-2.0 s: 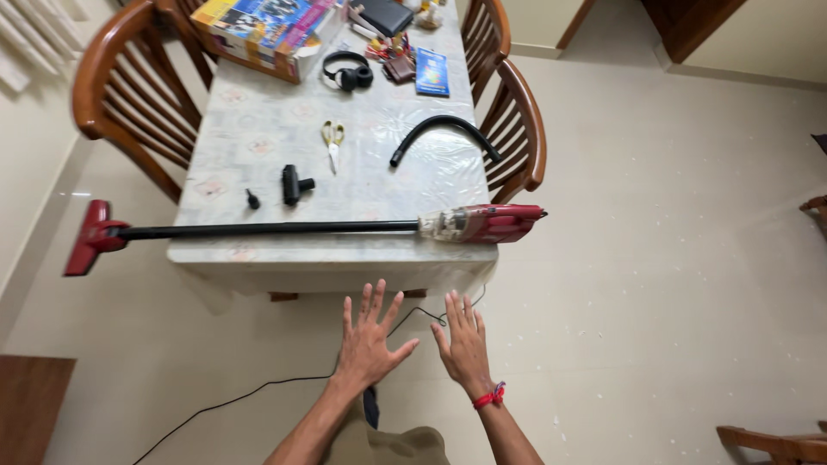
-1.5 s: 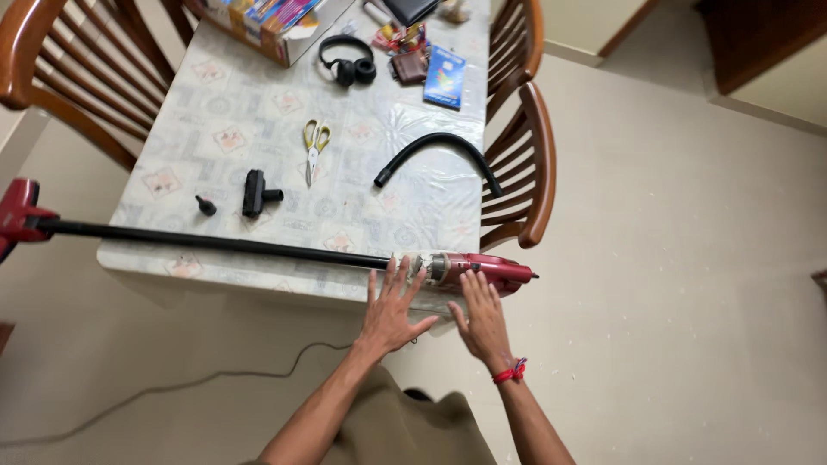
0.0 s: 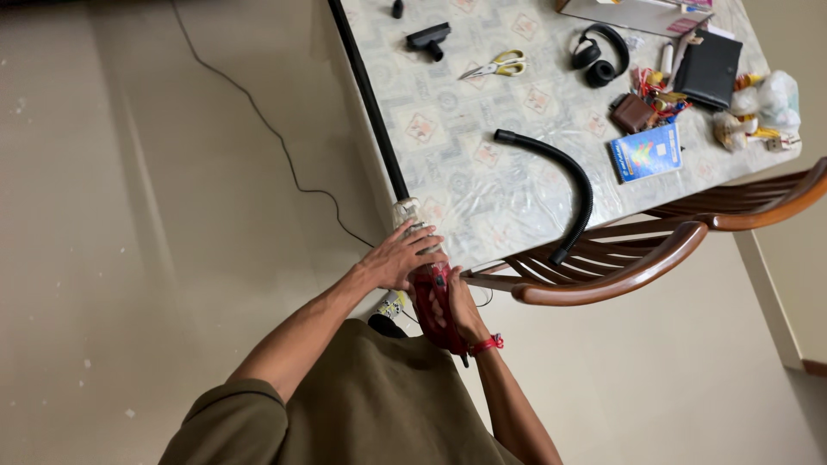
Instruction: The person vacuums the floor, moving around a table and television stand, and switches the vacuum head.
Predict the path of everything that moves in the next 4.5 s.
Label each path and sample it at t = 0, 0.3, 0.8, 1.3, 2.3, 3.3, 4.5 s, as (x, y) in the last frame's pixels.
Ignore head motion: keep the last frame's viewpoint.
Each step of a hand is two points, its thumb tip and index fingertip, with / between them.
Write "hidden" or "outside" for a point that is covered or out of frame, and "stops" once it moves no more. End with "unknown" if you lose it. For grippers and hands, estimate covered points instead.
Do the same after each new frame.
red and black corded stick vacuum cleaner: (379, 127) (325, 166) (226, 267) (209, 304) (109, 199) (73, 165) (53, 161)
left hand: (407, 291)/(447, 258) (380, 336)/(414, 300) (329, 423)/(336, 367) (316, 423)/(314, 376) (174, 287)/(166, 233) (89, 243)/(102, 182) (68, 241)/(84, 189)
right hand: (461, 265)/(434, 300) (428, 315)/(407, 347) (345, 383)/(344, 421) (312, 385)/(323, 423) (87, 233)/(107, 286) (69, 189)/(61, 210) (35, 193)/(29, 208)

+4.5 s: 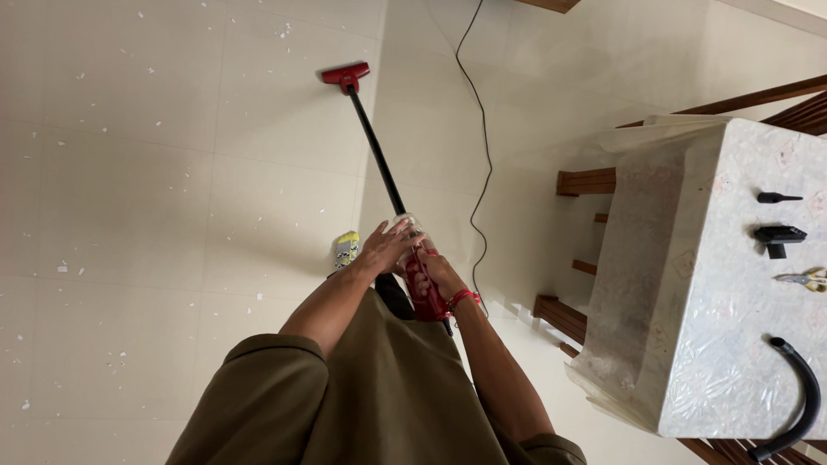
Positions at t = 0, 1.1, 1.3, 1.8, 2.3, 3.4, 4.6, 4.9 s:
red and black corded stick vacuum cleaner: (389, 181) (386, 122) (380, 105) (374, 108) (351, 69) outside outside outside
left hand: (404, 283)/(424, 235) (379, 221)/(419, 184) (370, 203)/(414, 169) (374, 197)/(420, 170) (358, 173)/(394, 133) (397, 119)/(424, 62) (372, 73)/(389, 8) (361, 72)/(385, 8)
right hand: (420, 250)/(417, 266) (417, 192)/(411, 211) (412, 179)/(404, 198) (416, 180)/(412, 202) (393, 136)/(389, 158) (434, 33)/(423, 68) outside/(385, 30) outside/(376, 11)

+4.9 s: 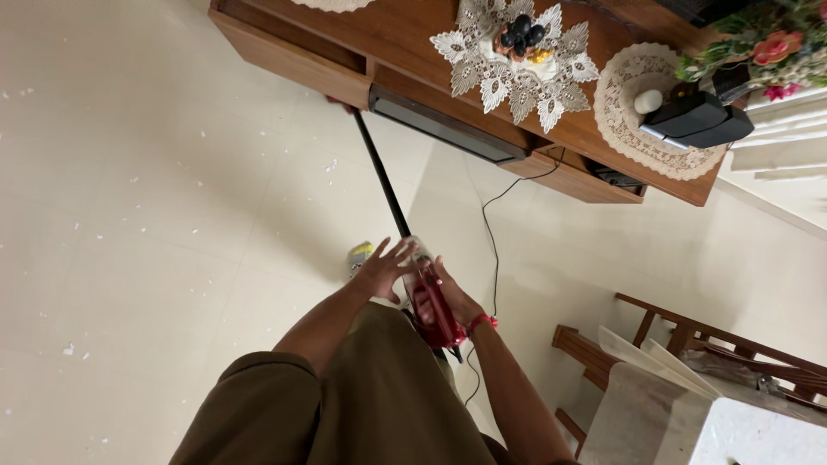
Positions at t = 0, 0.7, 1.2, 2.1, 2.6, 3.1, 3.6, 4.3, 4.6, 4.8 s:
red and black corded stick vacuum cleaner: (393, 204) (374, 176) (377, 217) (383, 280) (359, 233) (356, 225) (331, 183) (347, 196) (372, 186) (395, 179)
left hand: (394, 309)/(426, 262) (381, 288)/(402, 234) (387, 314)/(414, 266) (405, 360)/(424, 318) (389, 318)/(405, 275) (393, 315)/(408, 268) (368, 271)/(381, 229) (393, 282)/(406, 237) (418, 269)/(427, 225) (446, 259)/(447, 212)
right hand: (445, 255)/(418, 296) (426, 220)/(395, 260) (433, 261)/(409, 303) (442, 325)/(429, 366) (418, 275)/(407, 317) (423, 268)/(408, 317) (388, 219)/(372, 267) (414, 231)/(399, 277) (444, 206)/(434, 257) (471, 188)/(462, 235)

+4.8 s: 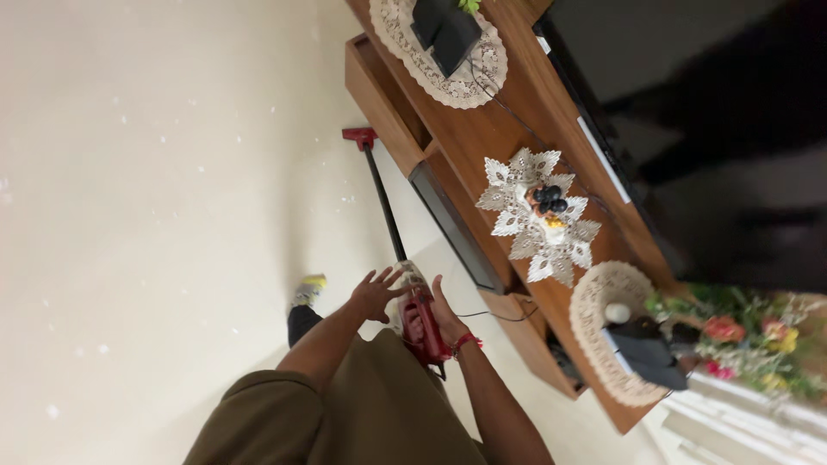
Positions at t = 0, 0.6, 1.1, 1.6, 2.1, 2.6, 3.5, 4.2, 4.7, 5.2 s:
red and black corded stick vacuum cleaner: (392, 230) (425, 283) (436, 338) (469, 377) (468, 378) (430, 335) (413, 301) (408, 282) (406, 231) (418, 229)
left hand: (385, 325)/(412, 286) (434, 368)/(453, 326) (452, 415)/(469, 375) (492, 445)/(505, 402) (503, 441)/(505, 398) (467, 400)/(471, 359) (449, 375)/(457, 337) (438, 346)/(449, 313) (438, 304)/(443, 264) (447, 308)/(455, 266)
right hand: (444, 275)/(412, 310) (485, 323)/(462, 365) (506, 381)/(483, 425) (541, 412)/(530, 453) (540, 408)/(528, 450) (500, 365)/(478, 410) (485, 332)/(471, 375) (473, 308)/(461, 353) (465, 251)/(455, 292) (476, 249)/(474, 290)

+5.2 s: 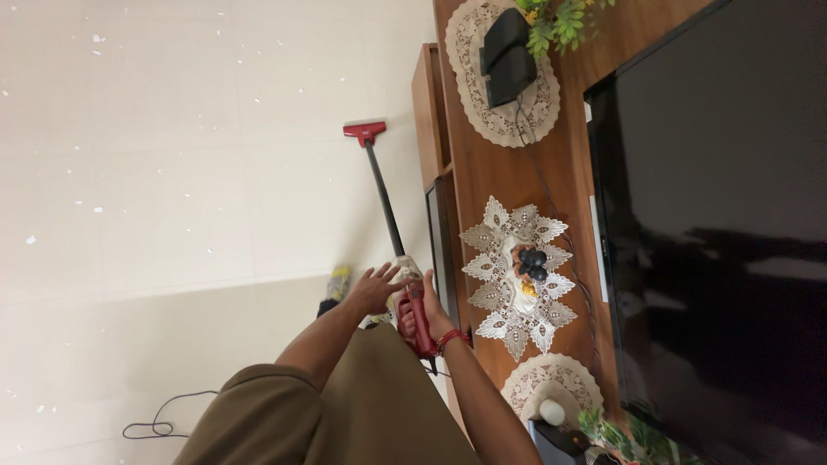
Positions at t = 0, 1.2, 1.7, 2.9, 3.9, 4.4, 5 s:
red and black corded stick vacuum cleaner: (392, 226) (363, 179) (365, 168) (390, 225) (376, 146) (380, 134) (373, 127)
left hand: (384, 315)/(413, 279) (359, 262)/(385, 235) (360, 267)/(392, 234) (385, 309)/(409, 281) (370, 231)/(395, 206) (373, 227)/(399, 198) (358, 212)/(388, 182)
right hand: (434, 269)/(412, 307) (400, 219)/(370, 257) (395, 219)/(375, 258) (410, 283)/(404, 309) (395, 199)/(389, 225) (398, 197)/(398, 220) (390, 180)/(386, 203)

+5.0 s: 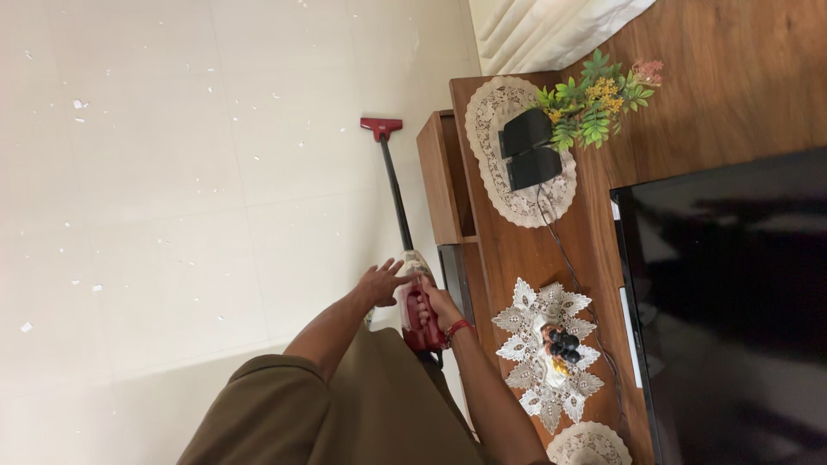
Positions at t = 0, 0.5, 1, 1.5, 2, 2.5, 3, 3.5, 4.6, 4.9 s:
red and black corded stick vacuum cleaner: (402, 220) (405, 180) (412, 131) (396, 84) (368, 78) (333, 70) (300, 45) outside (249, 21) (279, 31)
left hand: (393, 305)/(419, 272) (393, 256)/(419, 231) (396, 201)/(419, 183) (377, 156)/(396, 140) (316, 131)/(344, 132) (267, 102)/(305, 113) (221, 65)/(260, 85) outside/(283, 19) (171, 7)/(184, 50) (199, 20)/(217, 57)
right hand: (425, 276)/(422, 299) (420, 232)/(414, 253) (423, 180)/(412, 199) (393, 139)/(379, 154) (340, 129)/(320, 132) (294, 104)/(272, 97) (250, 78)/(223, 73) (271, 12)/(247, 3) (162, 28)/(135, 18) (196, 31)/(170, 20)

